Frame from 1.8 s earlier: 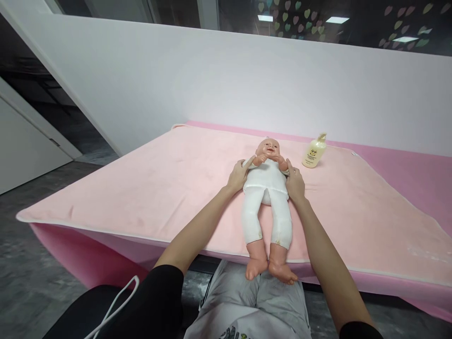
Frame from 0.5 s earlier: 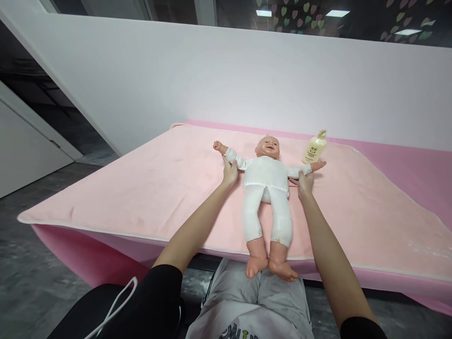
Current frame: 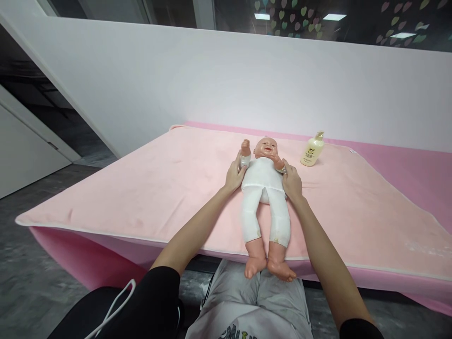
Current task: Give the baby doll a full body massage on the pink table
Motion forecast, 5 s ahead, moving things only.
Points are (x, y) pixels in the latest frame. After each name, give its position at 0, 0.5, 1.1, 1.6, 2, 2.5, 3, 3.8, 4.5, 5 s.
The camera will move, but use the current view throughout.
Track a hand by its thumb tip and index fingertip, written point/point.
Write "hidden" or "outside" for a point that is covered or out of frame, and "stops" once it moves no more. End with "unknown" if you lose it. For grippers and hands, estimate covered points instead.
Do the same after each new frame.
left hand: (246, 166)/(240, 151) (248, 170)/(253, 158) (235, 161)/(231, 155) (245, 165)/(242, 155) (247, 170)/(250, 158) (230, 160)/(232, 158) (248, 168)/(247, 157) (237, 159)/(239, 159) (239, 161)/(240, 158) (248, 168)/(247, 157)
right hand: (287, 175)/(284, 159) (286, 174)/(282, 160) (298, 173)/(303, 167) (292, 171)/(296, 161) (286, 174)/(282, 160) (300, 173)/(304, 169) (286, 174)/(283, 162) (295, 171)/(295, 168) (292, 170)/(292, 166) (287, 173)/(285, 166)

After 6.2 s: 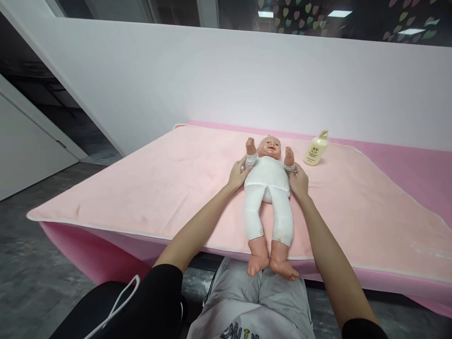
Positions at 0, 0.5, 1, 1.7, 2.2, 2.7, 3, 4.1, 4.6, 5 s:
left hand: (251, 167)/(249, 155) (240, 162)/(238, 160) unknown
right hand: (292, 172)/(289, 164) (306, 173)/(307, 170) (298, 172)/(302, 167) (292, 167)/(293, 168) (290, 173)/(292, 168) (295, 174)/(297, 169) (292, 171)/(292, 166) (291, 173)/(293, 172) stops

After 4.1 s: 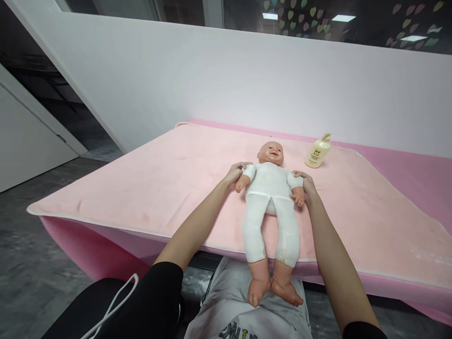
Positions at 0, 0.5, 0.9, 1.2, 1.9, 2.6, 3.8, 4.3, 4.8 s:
left hand: (249, 170)/(245, 167) (252, 164)/(253, 166) (251, 170)/(250, 166) (253, 170)/(255, 164) (251, 173)/(250, 167) (254, 168)/(253, 164) (252, 171)/(253, 164) (253, 167)/(252, 167) (252, 164)/(247, 159)

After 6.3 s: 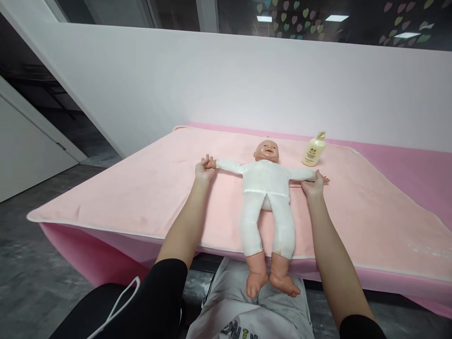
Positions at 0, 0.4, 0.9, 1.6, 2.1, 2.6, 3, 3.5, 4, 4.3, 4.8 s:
left hand: (210, 160)/(204, 154) (194, 163)/(189, 158) (223, 194)/(227, 188) (256, 279)/(260, 263) (250, 273)/(235, 258) (225, 242)/(217, 229) (256, 207)/(245, 188) (229, 243)/(218, 216) (264, 201)/(258, 182) (240, 240)/(230, 212) (259, 204)/(252, 184)
right hand: (316, 168)/(313, 171) (337, 174)/(330, 179) (361, 184)/(362, 183) (306, 174)/(304, 177) (304, 172)/(306, 171) unknown

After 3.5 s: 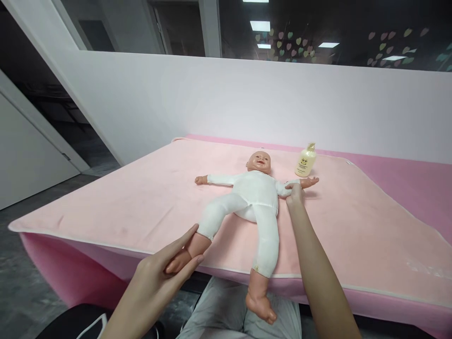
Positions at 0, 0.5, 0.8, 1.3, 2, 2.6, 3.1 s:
left hand: (204, 259)/(198, 229) (247, 212)/(243, 192) (217, 256)/(211, 225) (242, 216)/(237, 195) (227, 239)/(223, 211) (214, 264)/(215, 229) (243, 215)/(242, 193)
right hand: (287, 186)/(293, 180) (268, 188)/(265, 182) (279, 185)/(282, 179) (269, 186)/(268, 179) (279, 185)/(281, 178) (283, 185)/(286, 179) (273, 185)/(272, 177)

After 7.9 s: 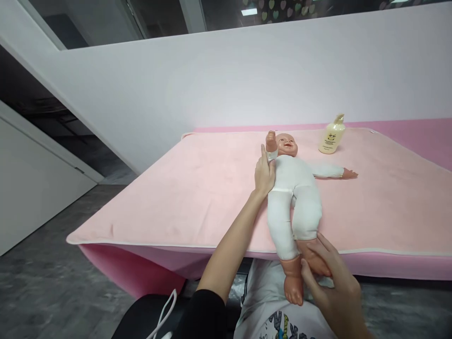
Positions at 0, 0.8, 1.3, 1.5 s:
left hand: (272, 161)/(262, 144) (278, 163)/(280, 152) (274, 164)/(274, 153) (275, 170)/(281, 157)
right hand: (309, 266)/(310, 249) (310, 196)/(313, 185) (309, 211)/(312, 197) (305, 191)/(307, 179)

